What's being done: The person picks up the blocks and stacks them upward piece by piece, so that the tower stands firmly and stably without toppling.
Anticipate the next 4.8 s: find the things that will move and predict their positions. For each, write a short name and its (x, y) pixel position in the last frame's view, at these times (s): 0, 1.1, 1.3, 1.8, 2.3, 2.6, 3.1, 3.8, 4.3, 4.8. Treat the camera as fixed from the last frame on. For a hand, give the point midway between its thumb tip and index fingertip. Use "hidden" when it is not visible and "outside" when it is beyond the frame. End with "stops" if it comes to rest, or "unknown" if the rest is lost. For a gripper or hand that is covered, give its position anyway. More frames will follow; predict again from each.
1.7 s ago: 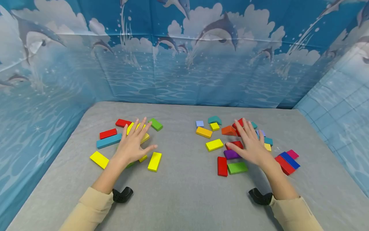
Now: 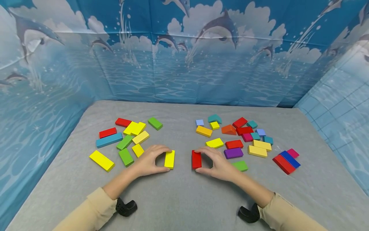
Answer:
red rectangular block: (197, 160) (182, 160) stops
yellow rectangular block: (138, 151) (138, 151) (138, 151) (138, 151) (141, 153) (141, 153) (143, 154) (190, 157) (190, 162) (190, 162)
yellow rectangular block: (214, 144) (214, 144) (214, 144) (214, 144) (213, 145) (210, 148) (210, 147) (211, 156) (201, 161) (199, 162)
left hand: (176, 161) (180, 161) (178, 159) (153, 152) (149, 152) (150, 153) (151, 154) (197, 160) (199, 164) (197, 164)
right hand: (201, 161) (186, 162) (187, 160) (214, 145) (215, 147) (214, 150) (215, 149) (217, 159) (207, 164) (204, 165)

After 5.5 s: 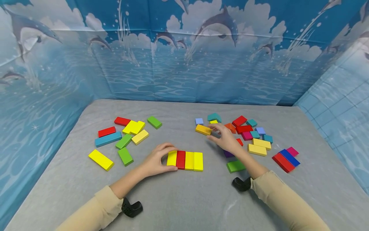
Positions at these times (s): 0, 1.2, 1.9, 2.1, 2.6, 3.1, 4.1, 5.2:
orange rectangular block: (204, 130) (179, 143) (177, 146) stops
pale yellow block: (257, 150) (257, 150) (257, 150) (257, 150) (257, 150) (257, 150) (248, 143) (194, 148)
left hand: (184, 159) (177, 162) unknown
right hand: (212, 133) (189, 143) (187, 145) (187, 146) (195, 141) (258, 142) (257, 146) (203, 146)

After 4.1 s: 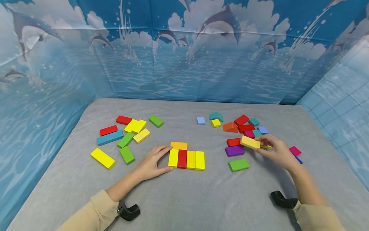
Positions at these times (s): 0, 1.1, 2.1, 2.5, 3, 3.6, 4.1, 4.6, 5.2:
pale yellow block: (250, 142) (196, 147) stops
pale yellow block: (266, 146) (266, 146) (265, 144) (264, 143) (264, 144) (206, 160) (178, 172) stops
right hand: (259, 145) (204, 145) (251, 135) (274, 143) (272, 146) (216, 161) (187, 173) (186, 174) (209, 161)

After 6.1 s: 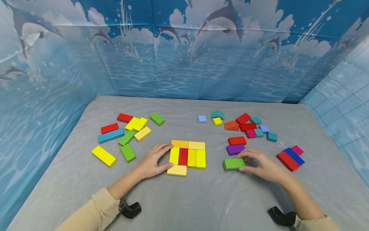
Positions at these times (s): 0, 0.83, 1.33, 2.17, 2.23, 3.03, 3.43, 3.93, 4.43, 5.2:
green rectangular block: (234, 164) (196, 172) stops
purple rectangular block: (235, 150) (235, 150) (235, 150) (236, 149) (236, 149) (184, 155) (179, 156) stops
right hand: (243, 165) (206, 173) (205, 173) (240, 150) (240, 150) (191, 157) (184, 157) (194, 150) (237, 139) (238, 142)

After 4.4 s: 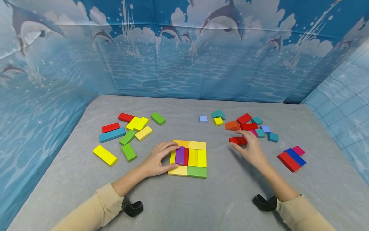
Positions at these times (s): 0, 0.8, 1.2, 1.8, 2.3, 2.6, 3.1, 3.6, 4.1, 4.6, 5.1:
red rectangular block: (238, 141) (236, 142) (225, 142) (198, 156) stops
long yellow block: (105, 155) (105, 155) (105, 155) (105, 155) (105, 155) (105, 155) (105, 155) (105, 155) (104, 156) (104, 157) (154, 144)
left hand: (185, 156) (185, 157) (185, 157) (185, 156) (185, 156) (185, 156) (163, 144) (113, 148) (105, 151) (103, 155) (152, 145)
right hand: (238, 138) (240, 142) (230, 144) (204, 158) stops

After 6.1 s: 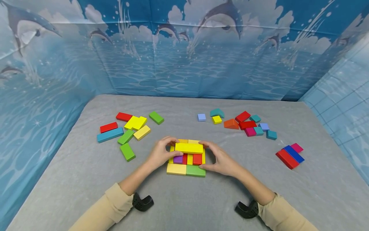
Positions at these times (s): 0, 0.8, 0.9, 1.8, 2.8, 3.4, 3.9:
long light blue block: (110, 135) (110, 135) (110, 135) (110, 135) (112, 134) (164, 142) (186, 155)
left hand: (187, 148) (184, 147) (183, 147) (154, 131) (113, 136) (163, 144) (186, 157)

